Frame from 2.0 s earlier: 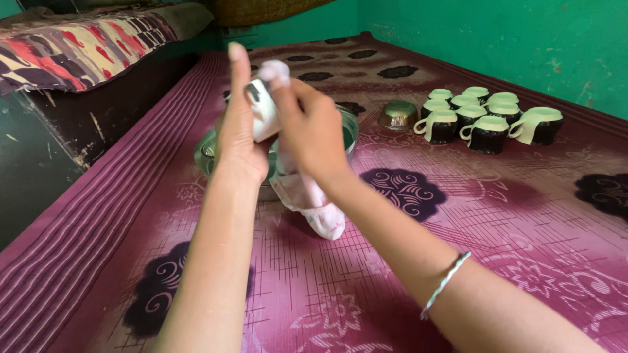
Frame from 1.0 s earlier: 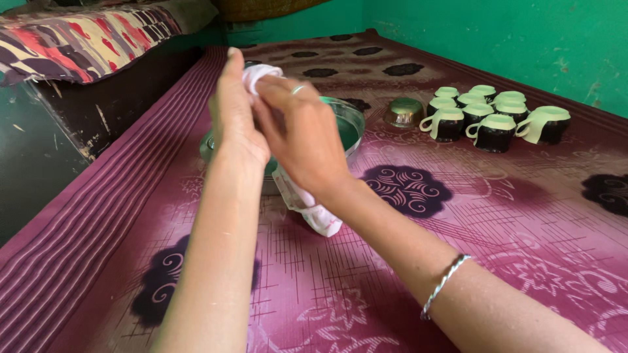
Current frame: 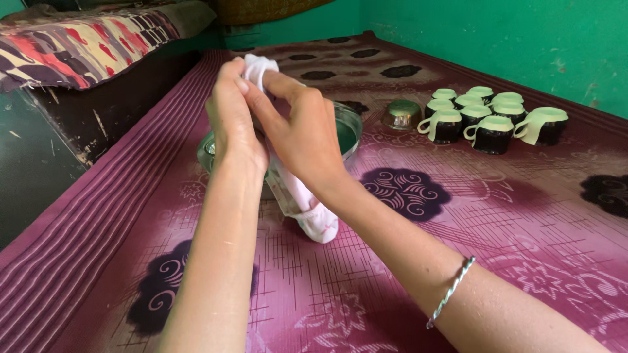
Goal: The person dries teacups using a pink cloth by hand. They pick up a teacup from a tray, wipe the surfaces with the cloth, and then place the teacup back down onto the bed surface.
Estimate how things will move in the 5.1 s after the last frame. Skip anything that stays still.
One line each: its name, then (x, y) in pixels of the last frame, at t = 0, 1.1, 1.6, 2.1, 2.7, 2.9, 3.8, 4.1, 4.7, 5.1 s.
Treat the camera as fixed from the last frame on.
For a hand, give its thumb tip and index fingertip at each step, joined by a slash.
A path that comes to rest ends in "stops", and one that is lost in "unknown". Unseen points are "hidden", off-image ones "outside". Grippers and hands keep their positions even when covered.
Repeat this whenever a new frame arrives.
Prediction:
black and white teacup: (247, 96) (249, 101) (288, 99) (234, 104) (294, 94) (285, 91) (279, 88) (234, 84) (270, 76) (244, 79)
pink cloth: (296, 178) (303, 176) (319, 162) (295, 187) (326, 157) (322, 162) (317, 165) (292, 180) (314, 170) (299, 176)
left hand: (235, 57)/(258, 68) (250, 65)/(243, 78) (290, 71)/(282, 70) (231, 65)/(222, 89) (286, 63)/(288, 59) (280, 57)/(281, 60) (270, 50)/(290, 64) (225, 50)/(253, 67) (267, 42)/(265, 59) (237, 35)/(257, 61)
right hand: (243, 87)/(254, 76) (279, 100)/(265, 82) (314, 76)/(307, 101) (269, 115)/(252, 96) (317, 60)/(301, 72) (310, 60)/(295, 70) (300, 65)/(294, 74) (263, 99)/(251, 81) (295, 62)/(294, 85) (269, 79)/(261, 72)

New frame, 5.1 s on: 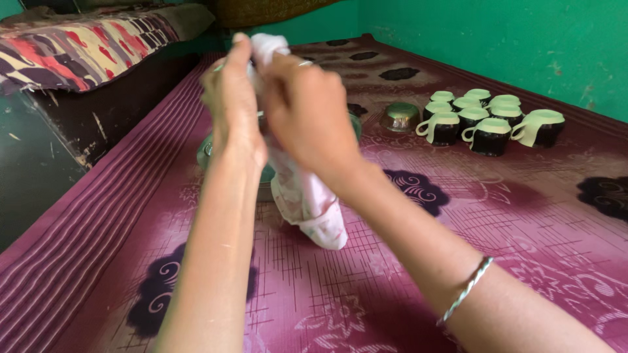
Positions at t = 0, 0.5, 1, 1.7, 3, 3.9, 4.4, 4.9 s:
black and white teacup: (245, 80) (264, 80) (283, 85) (242, 93) (277, 108) (293, 92) (303, 81) (257, 64)
pink cloth: (300, 176) (313, 174) (315, 167) (302, 175) (314, 182) (292, 187) (333, 167) (305, 166)
left hand: (239, 37)/(259, 63) (264, 45)/(258, 57) (288, 53)/(286, 82) (248, 56)/(228, 72) (269, 75)/(282, 80) (226, 67)/(252, 78) (306, 54)/(292, 56) (278, 43)/(246, 43)
right hand: (270, 81)/(263, 74) (287, 68)/(291, 83) (313, 73)/(307, 86) (270, 76)/(271, 89) (289, 84)/(293, 101) (261, 113)/(250, 94) (335, 60)/(310, 74) (283, 65)/(279, 56)

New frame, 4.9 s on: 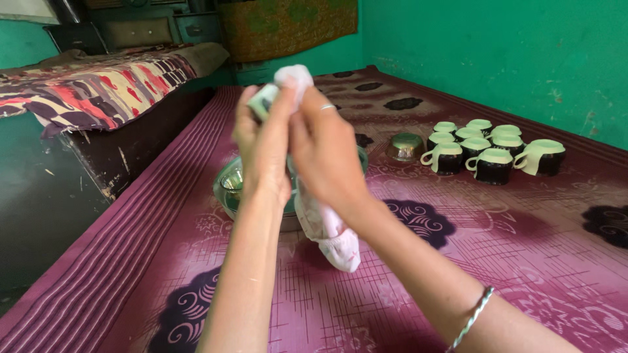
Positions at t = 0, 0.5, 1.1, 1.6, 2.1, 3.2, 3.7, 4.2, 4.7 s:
black and white teacup: (270, 106) (262, 123) (266, 119) (303, 125) (280, 121) (304, 115) (295, 121) (308, 137) (280, 151)
pink cloth: (316, 201) (317, 203) (327, 208) (341, 198) (330, 200) (332, 199) (327, 201) (337, 190) (326, 206)
left hand: (290, 90)/(259, 86) (268, 101)/(270, 110) (275, 101)/(278, 107) (308, 109)/(305, 112) (291, 105)/(292, 119) (311, 96)/(291, 102) (307, 108)/(286, 103) (290, 109)/(308, 121) (261, 115)/(284, 120)
right hand: (295, 110)/(291, 101) (279, 122)/(281, 104) (298, 125)/(301, 125) (336, 104)/(315, 121) (316, 111)/(316, 116) (339, 96)/(319, 110) (323, 101)/(308, 114) (352, 119)/(335, 107) (284, 114)/(282, 114)

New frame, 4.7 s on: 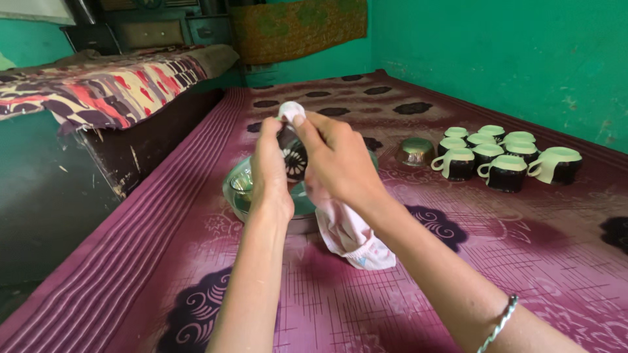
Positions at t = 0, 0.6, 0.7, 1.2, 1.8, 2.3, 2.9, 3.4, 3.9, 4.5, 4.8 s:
black and white teacup: (292, 155) (288, 152) (289, 154) (273, 152) (300, 141) (295, 155) (309, 146) (308, 146) (320, 144) (291, 152) (315, 153)
left hand: (274, 120)/(296, 124) (272, 113)/(293, 121) (269, 114)/(289, 120) (248, 122)/(265, 127) (277, 109)/(312, 124) (266, 132)/(291, 139) (316, 120)/(322, 132) (308, 119)/(313, 137) (311, 118)/(321, 133) (286, 119)/(304, 136) (303, 119)/(325, 136)
right hand: (299, 119)/(296, 119) (288, 118)/(285, 116) (282, 111)/(281, 100) (298, 151)/(299, 163) (321, 121)/(319, 137) (309, 131)/(304, 149) (330, 119)/(329, 118) (321, 125)/(327, 117) (339, 127)/(329, 132) (297, 142)/(300, 130) (332, 128)/(324, 134)

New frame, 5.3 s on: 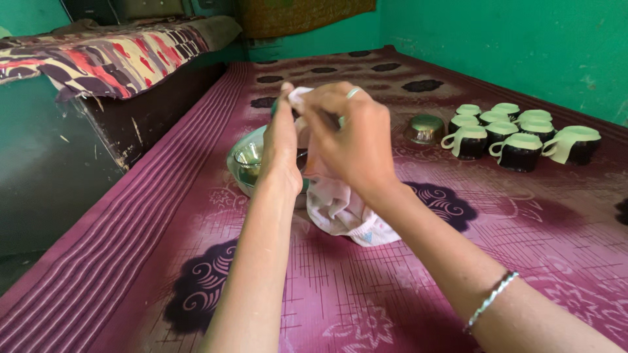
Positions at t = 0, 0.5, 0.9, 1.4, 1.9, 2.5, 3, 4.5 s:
black and white teacup: (292, 123) (298, 125) (270, 118) (308, 115) (305, 105) (291, 116) (296, 112) (321, 107)
pink cloth: (336, 188) (340, 189) (334, 175) (350, 183) (349, 176) (342, 183) (350, 169) (348, 179)
left hand: (284, 87)/(306, 102) (281, 87)/(302, 105) (241, 88)/(281, 106) (314, 83)/(322, 96) (283, 79)/(303, 96) (274, 84)/(304, 97) (266, 80)/(299, 87) (326, 82)/(329, 96)
right hand: (307, 108)/(305, 98) (309, 101)/(311, 87) (317, 112)/(307, 110) (336, 101)/(332, 86) (344, 102)/(334, 105) (310, 113)/(311, 98) (332, 88)/(325, 86) (341, 77)/(331, 68)

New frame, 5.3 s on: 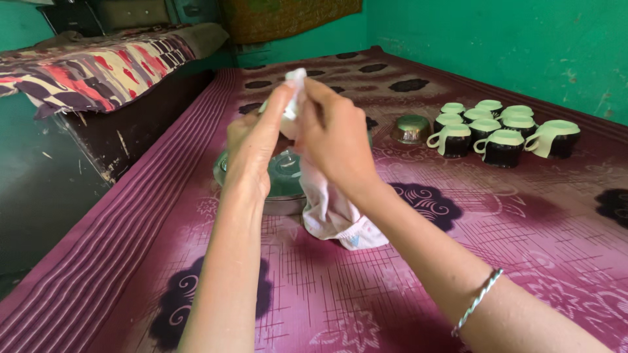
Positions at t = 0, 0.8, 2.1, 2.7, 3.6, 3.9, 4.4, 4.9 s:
black and white teacup: (286, 114) (268, 112) (303, 95) (290, 116) (269, 116) (272, 120) (275, 118) (304, 123)
pink cloth: (327, 191) (329, 198) (339, 175) (341, 180) (327, 163) (327, 192) (328, 195) (333, 180)
left hand: (290, 90)/(295, 112) (262, 73)/(272, 99) (315, 101)/(282, 76) (261, 95)/(290, 99) (240, 96)/(276, 104) (254, 89)/(285, 110) (270, 90)/(284, 117) (306, 91)/(293, 95)
right hand: (308, 103)/(302, 87) (287, 120)/(275, 109) (332, 81)/(328, 87) (319, 81)/(315, 75) (316, 66)/(304, 65) (288, 100)/(284, 83) (294, 110)/(289, 94) (325, 94)/(310, 101)

